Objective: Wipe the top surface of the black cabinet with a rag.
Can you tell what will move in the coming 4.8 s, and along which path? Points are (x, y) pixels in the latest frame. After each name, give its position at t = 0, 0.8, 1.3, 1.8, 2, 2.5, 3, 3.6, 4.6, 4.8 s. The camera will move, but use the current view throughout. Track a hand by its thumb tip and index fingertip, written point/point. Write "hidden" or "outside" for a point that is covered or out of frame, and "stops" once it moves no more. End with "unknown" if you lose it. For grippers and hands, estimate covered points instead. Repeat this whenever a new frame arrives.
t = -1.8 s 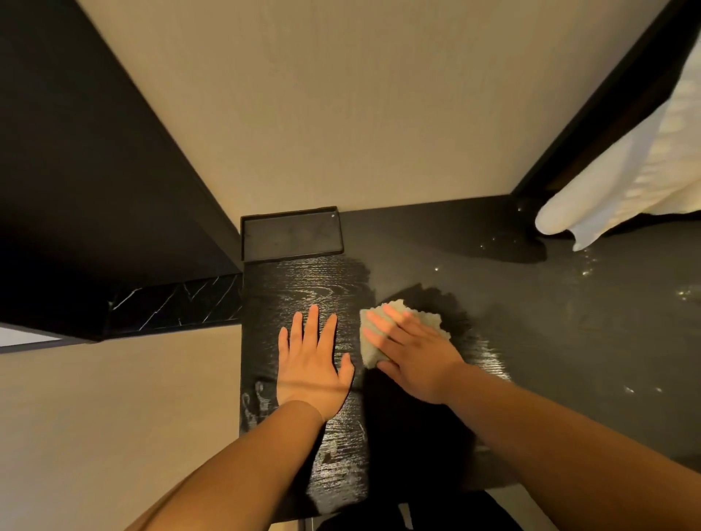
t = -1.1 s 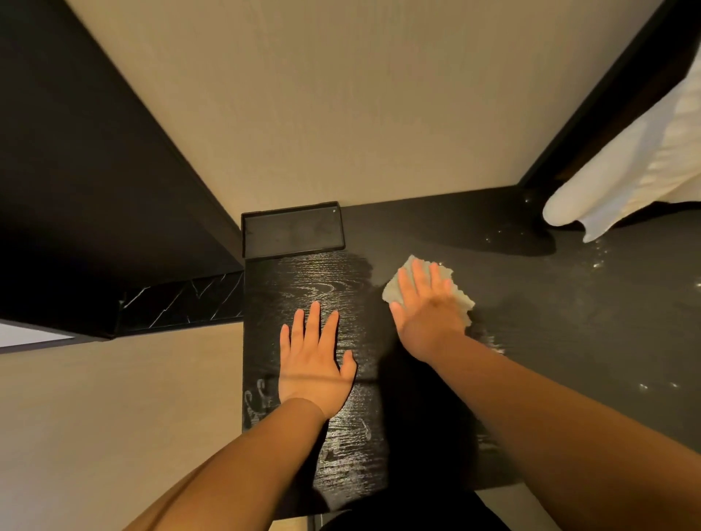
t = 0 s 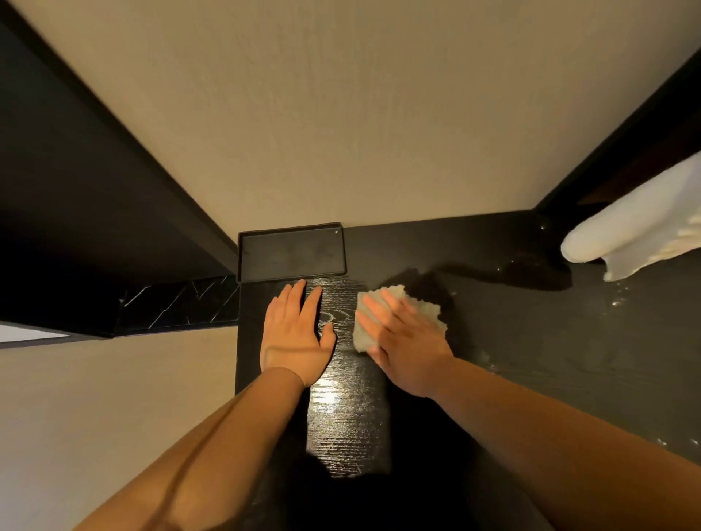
gray rag: (396, 320) (384, 261) (382, 255) (381, 258) (379, 255) (386, 266) (412, 284) (439, 301) (459, 283) (440, 292)
left hand: (328, 324)/(314, 290) (326, 326)/(314, 291) (327, 327)/(315, 290) (328, 326)/(315, 290) (327, 326)/(315, 289) (327, 325)/(315, 289) (326, 326)/(312, 292) (324, 324)/(313, 289) (370, 318)/(368, 288) (384, 321)/(380, 286)
right hand: (374, 345)/(363, 312) (360, 278)/(356, 248) (358, 273)/(352, 241) (363, 282)/(353, 241) (353, 277)/(350, 241) (363, 288)/(354, 256) (387, 303)/(384, 271) (408, 314)/(410, 280) (426, 296)/(436, 261) (421, 312)/(418, 275)

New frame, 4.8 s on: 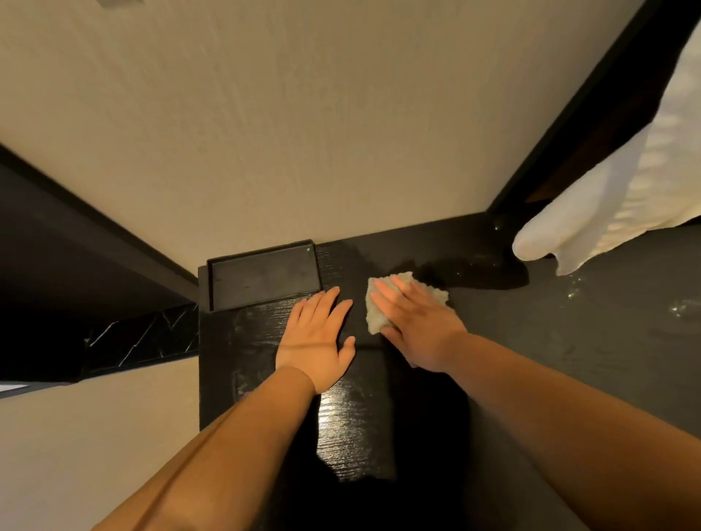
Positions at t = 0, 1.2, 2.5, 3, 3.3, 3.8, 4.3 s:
gray rag: (403, 303) (363, 263) (443, 263) (475, 285) (453, 301) (486, 260) (477, 244)
left hand: (350, 338)/(344, 302) (352, 340)/(344, 303) (352, 337)/(344, 300) (349, 335)/(346, 301) (359, 335)/(344, 302) (399, 315)/(377, 279) (399, 315)/(375, 281)
right hand: (386, 326)/(381, 288) (341, 278)/(335, 250) (415, 269)/(424, 238) (447, 290)/(456, 258) (433, 324)/(419, 289) (468, 276)/(465, 242) (457, 257)/(463, 223)

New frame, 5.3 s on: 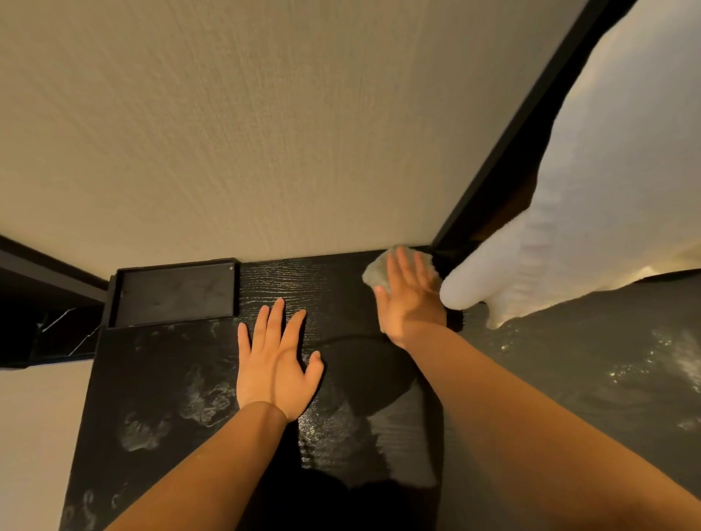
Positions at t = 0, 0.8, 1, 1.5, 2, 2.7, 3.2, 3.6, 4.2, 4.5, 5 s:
gray rag: (402, 277) (387, 320) (455, 308) (448, 325) (426, 372) (392, 455) (416, 491) (460, 500) outside outside outside
left hand: (315, 349)/(299, 308) (315, 350)/(297, 310) (316, 349)/(300, 310) (315, 349)/(300, 308) (314, 351)/(302, 308) (328, 384)/(331, 336) (346, 436)/(345, 376) (345, 429)/(343, 376) (348, 490)/(341, 432) stops
right hand: (382, 284)/(394, 252) (370, 348)/(362, 312) (433, 317)/(443, 293) (422, 331)/(437, 297) (397, 380)/(412, 343) (351, 484)/(367, 431) (373, 515)/(388, 457) (414, 516)/(431, 464) outside outside/(438, 522) outside/(429, 525)

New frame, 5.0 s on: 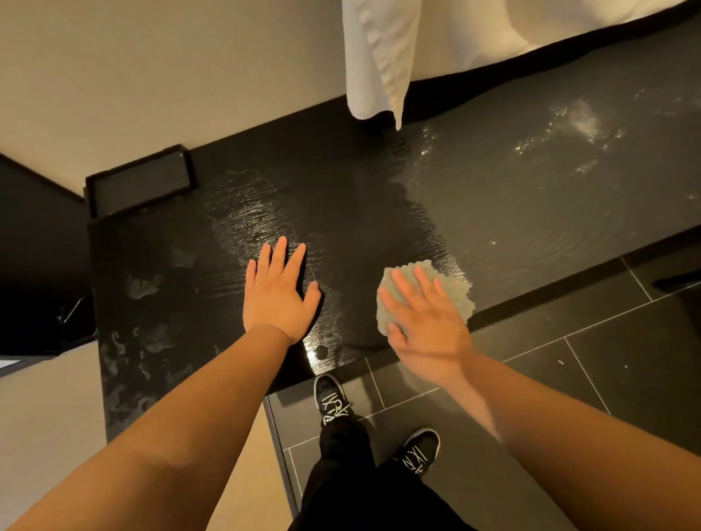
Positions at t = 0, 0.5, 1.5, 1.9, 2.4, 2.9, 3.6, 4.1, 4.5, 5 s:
gray rag: (424, 298) (445, 285) (508, 251) (493, 250) (497, 236) (495, 231) (459, 239) (458, 229) (479, 197) (472, 185)
left hand: (312, 280)/(299, 244) (312, 278)/(299, 244) (347, 287)/(314, 263) (349, 286)/(314, 262) (348, 285)/(317, 258) (348, 286)/(317, 259) (348, 285)/(316, 257) (352, 286)/(329, 258) (361, 240)/(349, 206) (360, 240)/(349, 206)
right hand: (395, 325)/(383, 290) (415, 304)/(412, 268) (475, 257)/(482, 225) (463, 270)/(459, 236) (467, 253)/(467, 221) (466, 253)/(463, 218) (429, 260)/(427, 224) (428, 255)/(427, 219) (446, 211)/(454, 179) (441, 202)/(446, 169)

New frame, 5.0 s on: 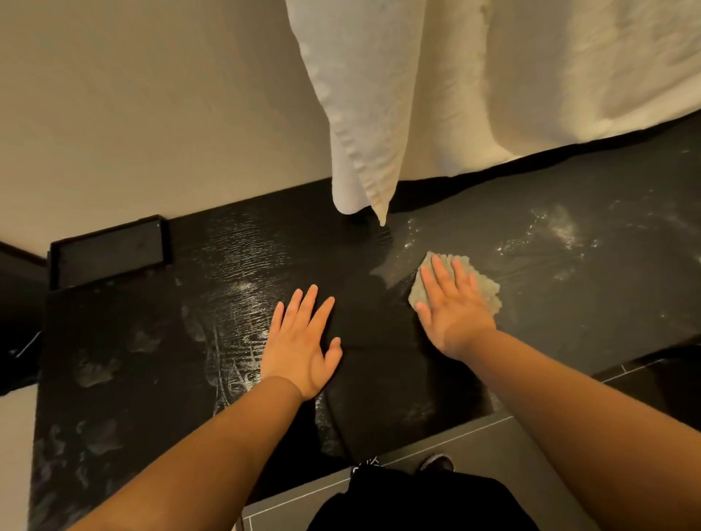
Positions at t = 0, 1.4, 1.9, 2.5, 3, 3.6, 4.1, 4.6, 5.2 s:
gray rag: (453, 287) (429, 258) (445, 255) (417, 263) (434, 244) (428, 245) (414, 240) (433, 229) (458, 231)
left hand: (336, 336)/(328, 297) (338, 307)/(322, 272) (338, 308)/(321, 274) (338, 308)/(322, 272) (341, 304)/(323, 270) (380, 275)/(358, 244) stops
right hand: (422, 300)/(429, 265) (396, 274)/(399, 243) (415, 265)/(421, 236) (388, 286)/(386, 253) (406, 265)/(404, 233) (408, 277)/(394, 246) (403, 274)/(383, 247) (416, 257)/(399, 231) (447, 258)/(425, 237)

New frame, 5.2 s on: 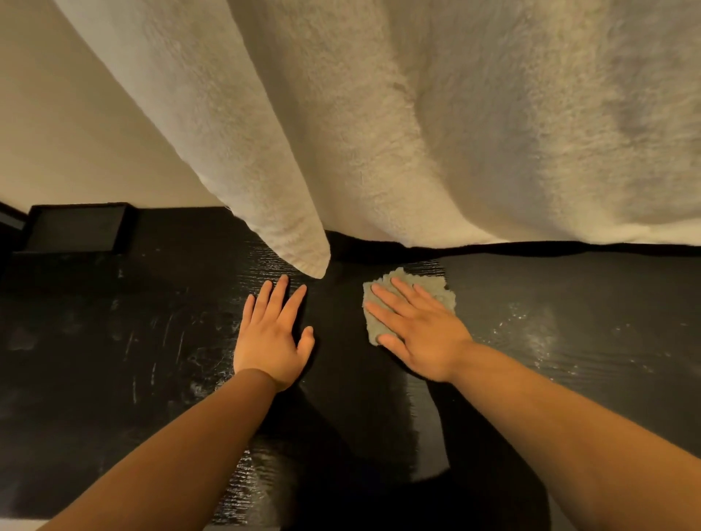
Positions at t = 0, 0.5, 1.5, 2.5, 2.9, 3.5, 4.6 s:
gray rag: (407, 305) (410, 327) (411, 383) (420, 455) (439, 449) (411, 489) (465, 478)
left hand: (309, 325)/(300, 286) (308, 324)/(298, 285) (308, 325)/(299, 286) (351, 408)/(347, 355) stops
right hand: (381, 334)/(372, 300) (381, 364)/(372, 323) (381, 412)/(375, 369) (376, 485)/(385, 429) (389, 464)/(408, 415) (370, 516)/(375, 459) (425, 498)/(429, 444)

